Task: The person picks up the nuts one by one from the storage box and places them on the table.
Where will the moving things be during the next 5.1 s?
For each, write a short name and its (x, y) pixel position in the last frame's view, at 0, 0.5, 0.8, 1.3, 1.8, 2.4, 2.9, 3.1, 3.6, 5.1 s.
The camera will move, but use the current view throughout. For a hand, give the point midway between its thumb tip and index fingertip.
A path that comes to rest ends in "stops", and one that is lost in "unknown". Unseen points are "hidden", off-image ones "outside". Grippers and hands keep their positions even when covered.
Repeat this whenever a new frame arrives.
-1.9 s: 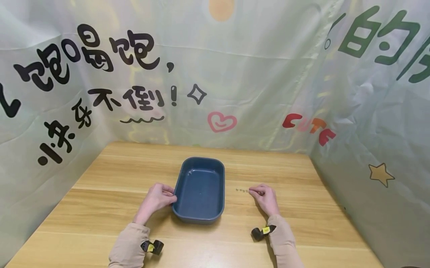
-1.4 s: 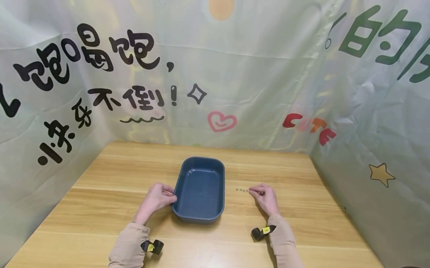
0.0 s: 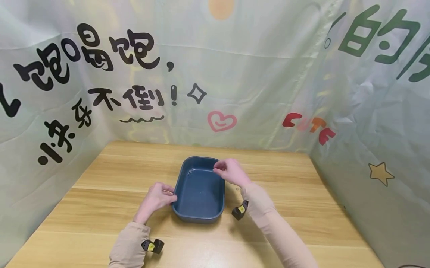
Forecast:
right hand: (217, 171) (201, 172) (198, 173) (195, 173) (194, 173) stops

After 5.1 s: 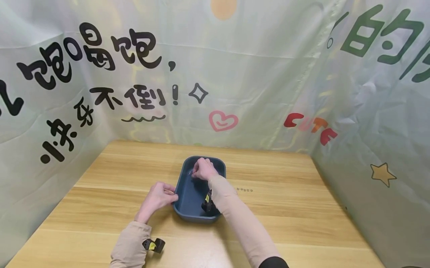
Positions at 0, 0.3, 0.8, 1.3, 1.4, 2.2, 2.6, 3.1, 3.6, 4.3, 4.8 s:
small metal nut: (193, 176) (192, 175) (194, 174) (197, 174) (198, 174) (205, 175) (214, 173) (226, 176) (236, 179) (248, 184) (253, 187)
right hand: (196, 176) (196, 176) (197, 174) (201, 174) (201, 174) (209, 176) (218, 175) (230, 177) (241, 180) (253, 185) (258, 187)

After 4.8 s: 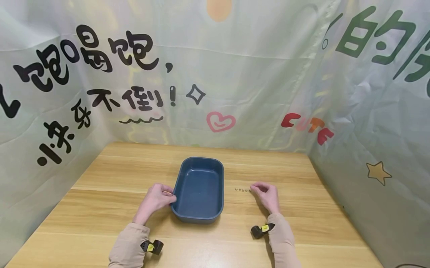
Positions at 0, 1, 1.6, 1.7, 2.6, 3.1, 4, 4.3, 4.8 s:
right hand: (256, 187) (256, 191) (256, 192) (256, 192) (256, 191) (258, 187) (227, 167) (208, 167) (195, 173)

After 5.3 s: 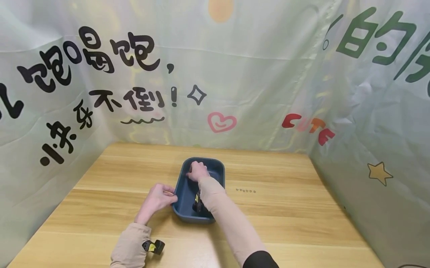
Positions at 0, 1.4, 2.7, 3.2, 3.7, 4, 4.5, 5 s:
small metal nut: hidden hidden (191, 174) (191, 175) (192, 175) (193, 175) (198, 172) (205, 170)
right hand: (191, 175) (192, 176) (194, 177) (197, 177) (196, 176) (196, 174) (201, 172) (207, 172)

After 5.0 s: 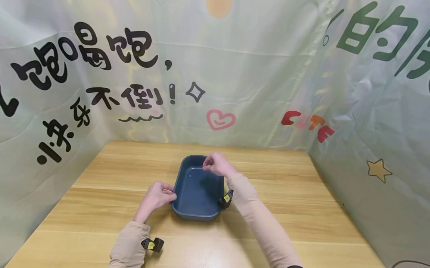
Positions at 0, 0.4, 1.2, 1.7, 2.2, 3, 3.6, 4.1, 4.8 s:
small metal nut: (204, 168) (210, 168) (220, 170) (232, 173) (244, 177) (256, 185) (256, 188) stops
right hand: (206, 170) (213, 170) (224, 171) (235, 174) (248, 178) (259, 185) (260, 189) stops

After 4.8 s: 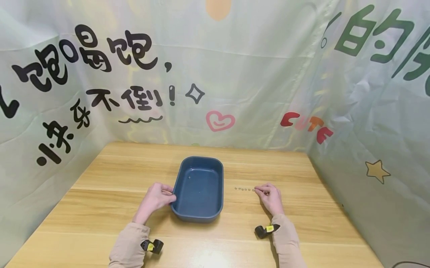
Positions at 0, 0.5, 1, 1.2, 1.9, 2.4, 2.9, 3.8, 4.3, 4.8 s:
right hand: (259, 190) (261, 187) (245, 173) (228, 171) (198, 173) (193, 178) stops

